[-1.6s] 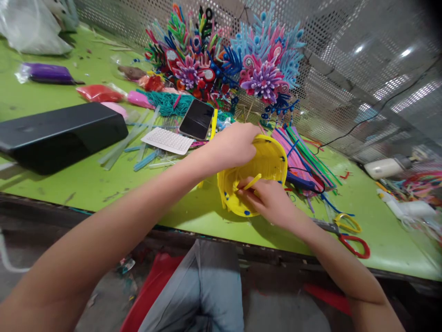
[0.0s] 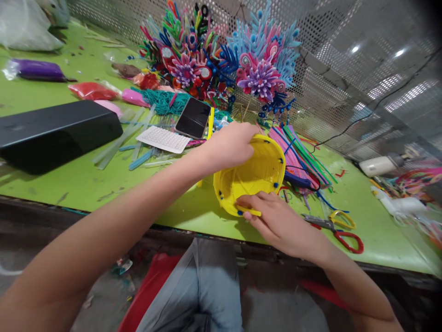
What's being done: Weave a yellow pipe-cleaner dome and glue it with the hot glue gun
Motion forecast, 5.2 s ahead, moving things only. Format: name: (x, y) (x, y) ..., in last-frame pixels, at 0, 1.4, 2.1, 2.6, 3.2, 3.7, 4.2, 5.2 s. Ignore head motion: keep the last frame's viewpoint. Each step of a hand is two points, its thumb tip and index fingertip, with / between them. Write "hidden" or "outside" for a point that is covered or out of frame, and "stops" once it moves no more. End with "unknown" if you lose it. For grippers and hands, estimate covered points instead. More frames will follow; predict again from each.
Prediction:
yellow pipe-cleaner dome: (249, 174) (246, 174) (244, 173) (242, 173) (228, 148) (230, 149) (237, 155) (242, 161)
red and yellow scissors: (334, 227) (334, 227) (334, 227) (334, 227) (331, 227) (336, 233) (356, 234) (289, 213)
yellow pipe cleaner: (249, 210) (244, 223) (241, 217) (240, 214) hidden hidden hidden hidden
left hand: (243, 146)/(258, 142) (243, 147)/(255, 146) (241, 146)/(253, 143) (235, 144)/(245, 139) (217, 143)/(220, 139) (223, 144)/(221, 139) (234, 134)/(241, 129) (242, 137)/(252, 128)
right hand: (243, 213)/(237, 208) (245, 212)/(238, 209) (222, 216)/(232, 185) (237, 229)/(242, 197) (344, 233)/(332, 221) (346, 240)/(343, 229) (337, 224)/(331, 211) (279, 229)/(290, 210)

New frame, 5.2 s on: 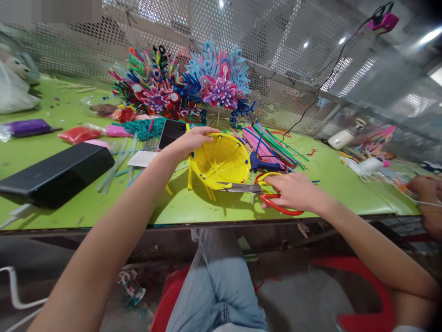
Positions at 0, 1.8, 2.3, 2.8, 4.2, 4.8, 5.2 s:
yellow pipe-cleaner dome: (220, 160) (214, 116) (190, 101) (197, 107) (209, 136) (215, 148) (223, 154)
red and yellow scissors: (264, 191) (332, 195) (321, 193) (324, 194) stops
blue hot glue gun: (262, 165) (262, 165) (262, 165) (262, 165) (262, 165) (271, 147) (280, 138)
left hand: (214, 142)/(221, 133) (194, 120)/(198, 99) (155, 94)/(153, 80) (182, 110)/(183, 107) (197, 132)/(201, 115) (202, 136)/(206, 120) (212, 138)/(217, 127)
right hand: (259, 205)/(267, 189) (319, 193)/(319, 195) (323, 199)/(320, 193) (300, 167)/(300, 158) (283, 153)/(272, 149) (267, 159)/(264, 156) (270, 145)/(271, 147)

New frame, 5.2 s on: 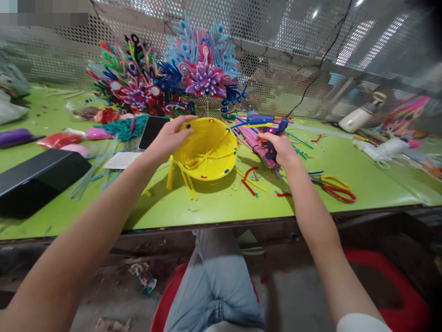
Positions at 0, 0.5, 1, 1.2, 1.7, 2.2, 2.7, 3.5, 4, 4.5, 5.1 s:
blue hot glue gun: (267, 124) (273, 116) (279, 116) (281, 116) (321, 115) (278, 117) (231, 146) (223, 143) (224, 145) (224, 147) (224, 151)
left hand: (191, 132)/(197, 119) (209, 121)/(212, 114) (252, 110)/(252, 111) (253, 111)/(250, 119) (237, 129)/(248, 120) (200, 130)/(202, 124) (189, 149)/(210, 130) (194, 146)/(211, 135) (193, 151)/(212, 134) stops
right hand: (258, 133)/(260, 135) (260, 127)/(262, 131) (263, 125)/(263, 130) (269, 123)/(270, 128) (305, 118)/(305, 121) (264, 127)/(267, 130) (229, 152)/(230, 151) (225, 147)/(230, 150) (227, 149)/(232, 153) (228, 150)/(233, 155) (228, 154)/(233, 156)

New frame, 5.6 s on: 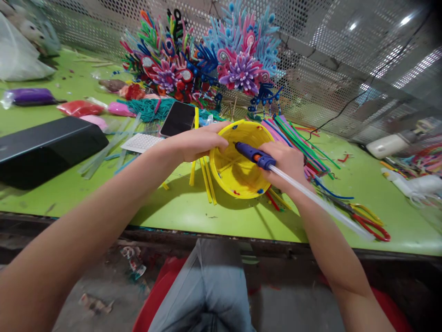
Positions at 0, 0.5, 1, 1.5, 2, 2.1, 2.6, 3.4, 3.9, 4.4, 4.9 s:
yellow pipe-cleaner dome: (242, 160) (242, 160) (243, 160) (244, 161) (243, 159) (244, 162) (233, 150) (172, 52) (193, 56) (240, 144) (241, 152)
blue hot glue gun: (254, 155) (251, 157) (254, 163) (257, 166) (266, 161) (268, 160) (281, 160) (309, 162) stops
yellow pipe cleaner: (211, 183) (211, 183) (211, 183) (211, 183) (211, 183) (211, 183) (211, 183) (209, 172) (280, 150) (277, 83) (259, 98)
left hand: (224, 152)/(245, 134) (225, 153)/(248, 134) (226, 152)/(246, 135) (226, 153)/(246, 136) (227, 151)/(244, 136) (227, 151)/(245, 135) (210, 143)/(220, 137) (175, 94)/(172, 83) (188, 103)/(187, 90) (213, 146)/(217, 123) (214, 149)/(230, 117)
right hand: (261, 163)/(257, 159) (257, 161)/(260, 165) (261, 165)/(262, 169) (263, 169)/(266, 172) unknown

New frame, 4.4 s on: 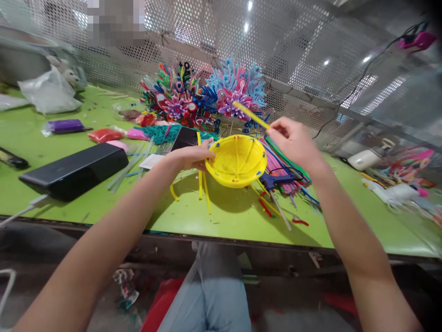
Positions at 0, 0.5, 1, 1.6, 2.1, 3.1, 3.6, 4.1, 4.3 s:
yellow pipe-cleaner dome: (236, 160) (238, 167) (233, 168) (231, 168) (231, 170) (231, 170) (232, 171) (234, 171) (235, 171)
yellow pipe cleaner: (261, 122) (248, 133) (285, 157) (281, 160) (279, 156) (266, 151) (258, 149) stops
left hand: (215, 163)/(217, 144) (216, 165)/(228, 139) (217, 163)/(231, 149) (220, 159)/(231, 150) (223, 152)/(225, 151) (221, 156)/(220, 154) (219, 161)/(220, 152) (219, 158)/(220, 153) (218, 157)/(221, 153)
right hand: (270, 130)/(269, 133) (261, 135)/(249, 134) (246, 152)/(246, 157) (242, 158)/(242, 161) (240, 159)/(238, 161) (230, 160)/(230, 161) (227, 162)/(228, 162) (227, 164)/(229, 167) (227, 163)/(229, 166)

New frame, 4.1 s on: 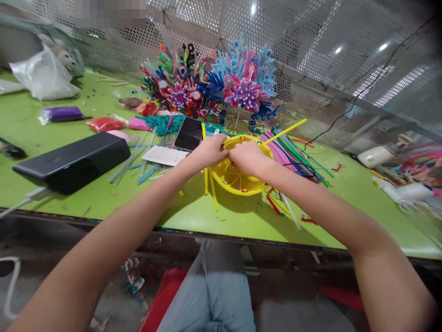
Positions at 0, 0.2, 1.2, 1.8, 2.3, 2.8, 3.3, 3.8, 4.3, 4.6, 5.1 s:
yellow pipe-cleaner dome: (242, 166) (243, 167) (246, 169) (246, 170) (244, 170) (243, 170) (242, 170) (243, 170) (241, 169) (241, 166) (236, 134)
yellow pipe cleaner: (269, 140) (271, 142) (293, 153) (279, 155) (275, 156) (272, 155) (276, 155) (271, 157) (273, 169) (274, 175) (252, 123)
left hand: (226, 152)/(227, 147) (225, 150)/(228, 147) (230, 150)/(229, 147) (221, 156)/(228, 149) (222, 157)/(227, 148) (221, 156)/(226, 148) (221, 156)/(226, 148) (221, 156)/(226, 148) (219, 157)/(224, 151) (219, 157)/(223, 151) (225, 148)/(221, 137)
right hand: (235, 158)/(236, 162) (235, 158)/(236, 160) (248, 158)/(248, 161) (241, 163)/(240, 165) (238, 164)/(239, 168) (238, 165)/(238, 168) (242, 165)/(240, 169) (240, 168)/(241, 172) (242, 165)/(243, 167) (279, 127)/(268, 133) (275, 145)/(280, 130)

